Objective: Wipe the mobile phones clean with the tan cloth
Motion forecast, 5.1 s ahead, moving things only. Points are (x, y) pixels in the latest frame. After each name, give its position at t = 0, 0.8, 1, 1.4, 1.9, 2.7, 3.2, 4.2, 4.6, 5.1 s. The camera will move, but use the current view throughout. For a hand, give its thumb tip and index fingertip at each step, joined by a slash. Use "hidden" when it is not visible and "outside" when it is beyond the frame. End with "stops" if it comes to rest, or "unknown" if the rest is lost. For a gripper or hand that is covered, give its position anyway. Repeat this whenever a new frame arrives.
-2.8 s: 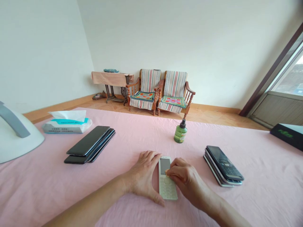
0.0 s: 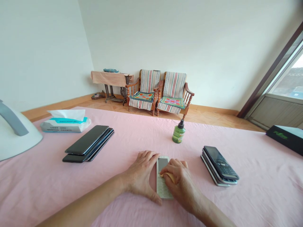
small tan cloth: (169, 176) (169, 175) (166, 176) (167, 176) (167, 175) (171, 175) (169, 171) (171, 165) (172, 167) (169, 167)
right hand: (166, 175)/(160, 179) (167, 174)/(160, 178) (165, 175)/(159, 179) (166, 175)/(159, 179) (166, 174)/(159, 179) (174, 174)/(167, 178) (174, 169)/(168, 174) (174, 164)/(167, 165) (174, 164)/(167, 165) (174, 167)/(167, 171)

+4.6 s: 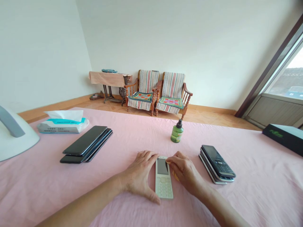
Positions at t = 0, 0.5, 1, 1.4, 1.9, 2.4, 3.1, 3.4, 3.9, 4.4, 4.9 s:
small tan cloth: (171, 166) (168, 167) (160, 161) (159, 162) (162, 163) (160, 166) (161, 168) (160, 166) (161, 165) (161, 165) (161, 170)
left hand: (160, 211)/(164, 159) (160, 209)/(160, 158) (160, 208)/(160, 163) (160, 207)/(159, 163) (159, 204)/(163, 183) (160, 202)/(165, 185) (161, 198)/(166, 183) (159, 199)/(166, 183) (155, 199)/(164, 181) (157, 201)/(163, 177) (160, 204)/(163, 179)
right hand: (172, 163)/(166, 164) (172, 167)/(166, 170) (165, 161)/(160, 166) (162, 162)/(157, 167) (165, 164)/(159, 167) (164, 163)/(157, 167) (166, 165)/(158, 169) (166, 165)/(158, 168) (167, 165)/(158, 167) (167, 166)/(158, 168) (166, 167)/(157, 171)

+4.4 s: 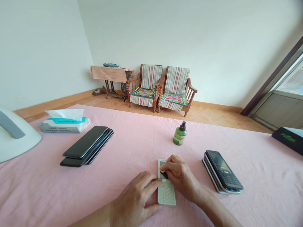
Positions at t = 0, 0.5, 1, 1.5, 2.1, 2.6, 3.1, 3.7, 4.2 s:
small tan cloth: (162, 171) (162, 176) (160, 169) (163, 160) (171, 180) (163, 163) (162, 163) (167, 173) (166, 190)
left hand: (157, 210)/(165, 185) (160, 213)/(164, 186) (160, 211)/(164, 186) (159, 209)/(165, 186) (161, 207)/(166, 188) (160, 207)/(166, 191) (160, 208)/(165, 191) (161, 207)/(167, 191) (163, 211)/(168, 187)
right hand: (169, 172)/(159, 175) (168, 173)/(159, 177) (166, 170)/(157, 173) (167, 160)/(159, 161) (175, 182)/(166, 184) (167, 165)/(163, 172) (167, 164)/(160, 168) (173, 175)/(166, 180) (174, 198)/(163, 203)

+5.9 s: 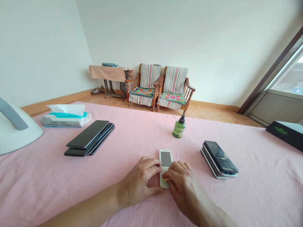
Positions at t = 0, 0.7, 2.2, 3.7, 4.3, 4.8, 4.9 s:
small tan cloth: (166, 178) (164, 178) (174, 167) (172, 174) (172, 174) (171, 171) (170, 172)
right hand: (172, 180)/(164, 184) (171, 180)/(163, 183) (179, 166)/(172, 169) (175, 171)/(171, 180) (178, 173)/(172, 182) (173, 170)/(167, 176) (173, 171)/(166, 175)

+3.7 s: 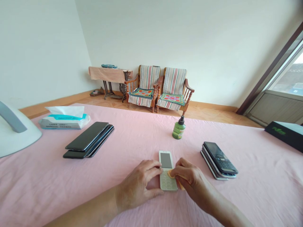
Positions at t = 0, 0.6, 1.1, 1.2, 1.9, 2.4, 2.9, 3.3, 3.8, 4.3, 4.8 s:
small tan cloth: (172, 175) (172, 176) (171, 172) (170, 173) (166, 173) (175, 170) (182, 172) (183, 185) (181, 184) (179, 184) (180, 180)
left hand: (163, 194)/(167, 173) (162, 194)/(167, 173) (164, 194)/(167, 171) (163, 194)/(167, 171) (160, 192)/(163, 162) (159, 191)/(164, 163) (161, 194)/(166, 167) (162, 196)/(167, 170) (165, 196)/(168, 168) stops
right hand: (175, 172)/(171, 182) (178, 174)/(172, 183) (172, 172)/(166, 177) (172, 172)/(165, 176) (168, 172)/(159, 174) (172, 170)/(164, 172) (178, 171)/(172, 175) (181, 184)/(174, 189) (182, 184)/(174, 187) (177, 182)/(171, 187) (178, 178)/(172, 184)

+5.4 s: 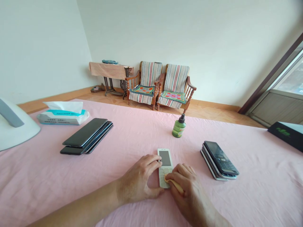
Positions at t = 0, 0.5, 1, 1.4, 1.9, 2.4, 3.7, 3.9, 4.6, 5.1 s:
small tan cloth: (174, 183) (169, 183) (174, 182) (172, 183) (178, 188) (172, 187) (172, 186) (170, 186) (181, 190) (176, 188)
right hand: (172, 181)/(166, 185) (171, 182)/(165, 185) (173, 181)/(167, 186) (172, 181)/(166, 186) (176, 185)/(169, 189) (174, 183)/(168, 190) (169, 182)/(164, 190) (170, 184)/(163, 191) (177, 186)/(172, 194) (171, 187)/(166, 193)

